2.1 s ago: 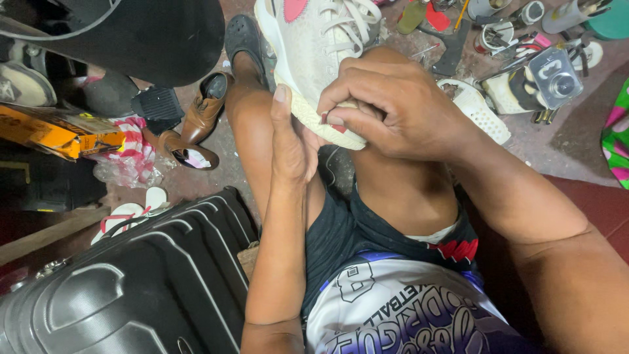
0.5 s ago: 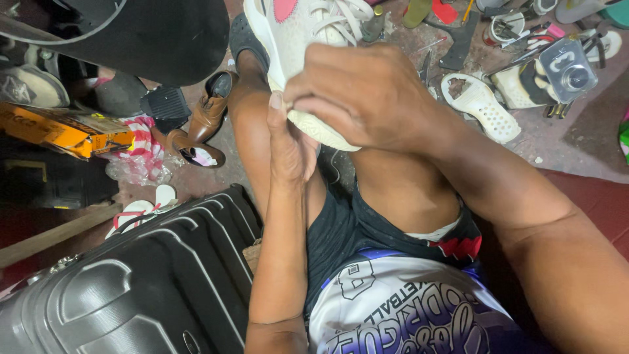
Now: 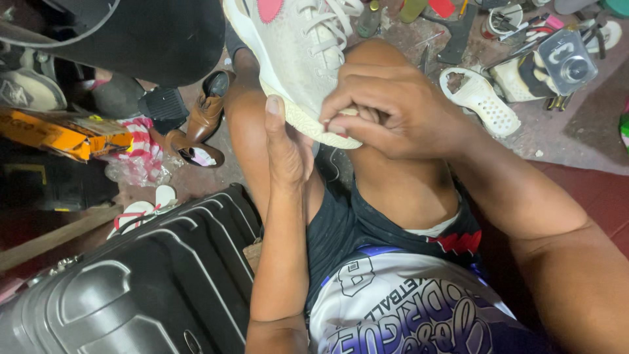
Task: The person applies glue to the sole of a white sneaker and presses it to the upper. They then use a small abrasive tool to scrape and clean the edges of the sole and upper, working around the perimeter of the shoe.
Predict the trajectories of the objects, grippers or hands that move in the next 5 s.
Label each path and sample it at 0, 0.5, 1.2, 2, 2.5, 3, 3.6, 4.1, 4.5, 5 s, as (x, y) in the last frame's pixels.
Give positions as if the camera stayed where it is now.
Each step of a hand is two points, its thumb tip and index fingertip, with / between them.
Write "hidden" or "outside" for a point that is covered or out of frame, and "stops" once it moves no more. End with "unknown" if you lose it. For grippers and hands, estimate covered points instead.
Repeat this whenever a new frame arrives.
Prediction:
white Nike sneaker: (293, 49) (255, 64) (282, 88) (309, 96) (302, 84) (286, 93) (277, 96) (269, 101) (246, 89) (248, 94)
small red sandpaper piece: (332, 128) (394, 159) (362, 180) (336, 182) (316, 153) (401, 123) (366, 171) (355, 185) (347, 179) (343, 199)
left hand: (270, 106)/(276, 64) (232, 142)/(252, 78) (232, 145)/(276, 90) (262, 144)/(307, 110) (260, 144)/(306, 111) (242, 150)/(300, 100) (258, 144)/(318, 121) (235, 159)/(297, 112) (221, 159)/(260, 106) (221, 165)/(256, 107)
right hand: (340, 128)/(334, 118) (397, 151)/(392, 146) (368, 175)/(357, 170) (339, 174)/(329, 171) (329, 145)/(323, 142) (407, 107)/(396, 106) (369, 165)/(358, 151) (356, 176)/(349, 170) (349, 171)/(334, 162) (338, 184)/(321, 185)

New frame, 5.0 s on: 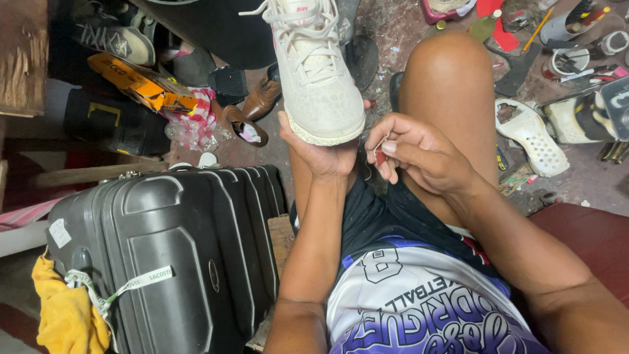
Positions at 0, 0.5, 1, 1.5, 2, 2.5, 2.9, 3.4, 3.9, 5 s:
white Nike sneaker: (313, 54) (311, 69) (279, 194) (363, 214) (401, 185) (376, 138) (358, 108) (358, 103) (365, 103) (353, 119)
small red sandpaper piece: (379, 153) (382, 174) (433, 171) (462, 153) (440, 122) (438, 85) (385, 91) (377, 84) (380, 53) (367, 94)
left hand: (274, 112)/(316, 70) (276, 122)/(319, 75) (335, 131)/(345, 105) (346, 175)/(340, 146) (366, 171)/(388, 109) (352, 125)/(342, 77) (351, 104)/(329, 63) (360, 102)/(330, 67) (370, 120)/(334, 76) (374, 168)/(328, 94)
right hand: (378, 137)/(361, 139) (373, 159)/(351, 170) (400, 187)/(378, 145) (430, 161)/(396, 149) (414, 151)/(382, 127) (424, 105)/(419, 87) (385, 90)/(381, 84) (368, 87)/(369, 81) (371, 66)/(373, 56) (365, 97)/(363, 87)

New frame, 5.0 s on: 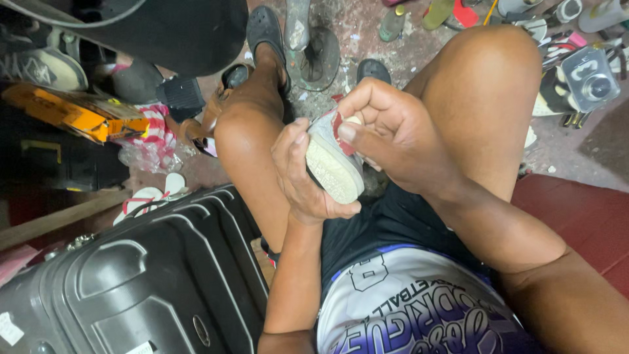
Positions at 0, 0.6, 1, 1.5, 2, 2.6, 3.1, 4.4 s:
white Nike sneaker: (332, 159) (331, 158) (331, 157) (332, 159) (335, 159) (335, 162) (336, 162) (351, 188)
small red sandpaper piece: (345, 132) (349, 151) (347, 148) (349, 133) (342, 134) (354, 152) (355, 149) (351, 138)
left hand: (363, 210)/(301, 136) (363, 208)/(300, 137) (362, 209)/(300, 135) (354, 206)/(294, 132) (359, 207)/(300, 133) (362, 207)/(301, 132) (364, 209)/(304, 134) (308, 184)/(290, 116)
right hand: (343, 136)/(339, 124) (346, 154)/(343, 142) (347, 154)/(343, 142) (347, 134)/(344, 123) (341, 146)/(338, 133) (349, 153)/(345, 141) (354, 153)/(348, 144) (353, 145)/(352, 126)

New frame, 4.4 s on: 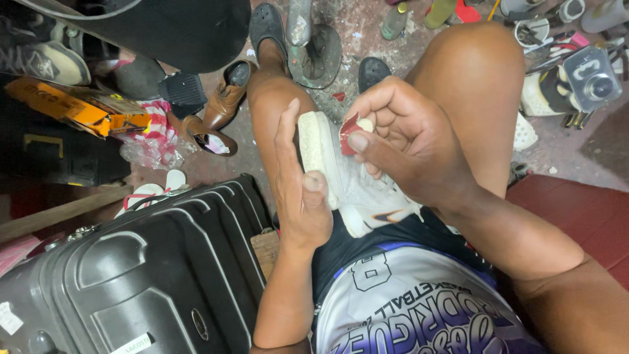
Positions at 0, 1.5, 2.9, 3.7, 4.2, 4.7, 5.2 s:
white Nike sneaker: (352, 182) (376, 197) (387, 110) (361, 87) (313, 116) stops
small red sandpaper piece: (352, 134) (397, 137) hidden (430, 149) (382, 168) (376, 164) (383, 165)
left hand: (311, 176)/(292, 112) (316, 121)/(354, 113) (267, 163)/(276, 115) (328, 191)/(317, 154) (368, 211)/(357, 182) (288, 184)/(270, 178) (380, 178)/(372, 158)
right hand: (354, 140)/(354, 122) (401, 141)/(401, 125) (524, 24)/(519, 11) (430, 151)/(431, 143) (386, 174)/(378, 162) (372, 169)/(372, 162) (386, 180)/(386, 151)

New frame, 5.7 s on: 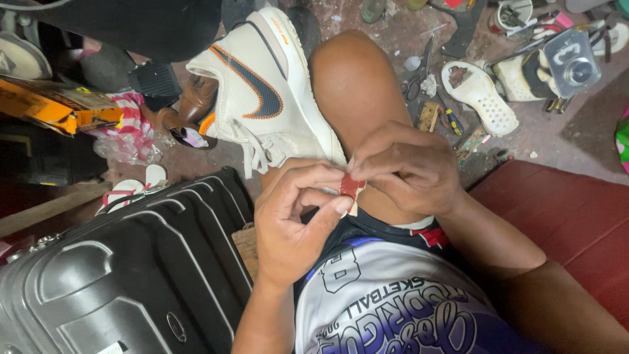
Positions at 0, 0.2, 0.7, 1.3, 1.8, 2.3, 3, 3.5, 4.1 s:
white Nike sneaker: (270, 98) (270, 98) (270, 98) (276, 114) (275, 132) (281, 131) stops
small red sandpaper piece: (351, 189) (355, 191) (355, 225) (364, 161) (371, 158) (365, 152) (364, 140) (366, 146) (366, 150)
left hand: (345, 199)/(338, 174) (354, 204)/(341, 174) (353, 228)/(341, 219) (269, 117)/(238, 108) (298, 163)/(293, 159) (321, 172)/(324, 177) (341, 179)/(352, 156) (341, 180)/(341, 172) (333, 173)/(336, 170)
right hand: (360, 176)/(362, 172) (362, 182)/(369, 178) (354, 232)/(354, 208) (360, 168)/(365, 163) (375, 156)/(370, 152) (368, 153)/(363, 146) (364, 144)/(360, 136) stops

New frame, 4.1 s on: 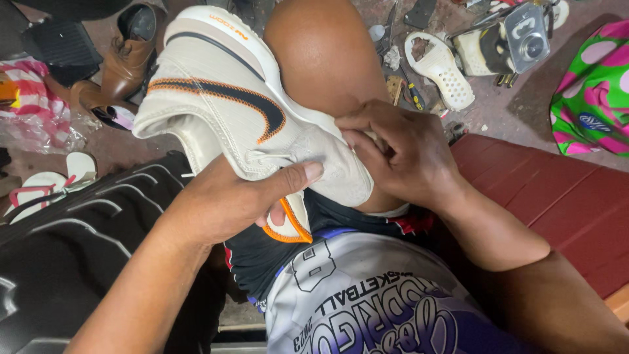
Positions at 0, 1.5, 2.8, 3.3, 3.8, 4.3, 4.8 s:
white Nike sneaker: (251, 113) (251, 114) (242, 120) (236, 134) (239, 123) (239, 120) (237, 115)
small red sandpaper piece: (350, 138) (345, 135) (342, 140) (337, 129) (337, 115) (336, 100) (341, 155)
left hand: (317, 170)/(318, 164) (307, 168)/(298, 174) (300, 176)/(294, 172) (287, 188)/(281, 168) (296, 175)/(290, 162) (291, 171)/(285, 161) (292, 161)/(289, 154)
right hand: (345, 131)/(344, 118) (343, 141)/(341, 126) (337, 146)/(338, 132) (342, 138)/(340, 126) (332, 142)/(333, 130) (338, 111)/(341, 103) (338, 155)/(337, 145)

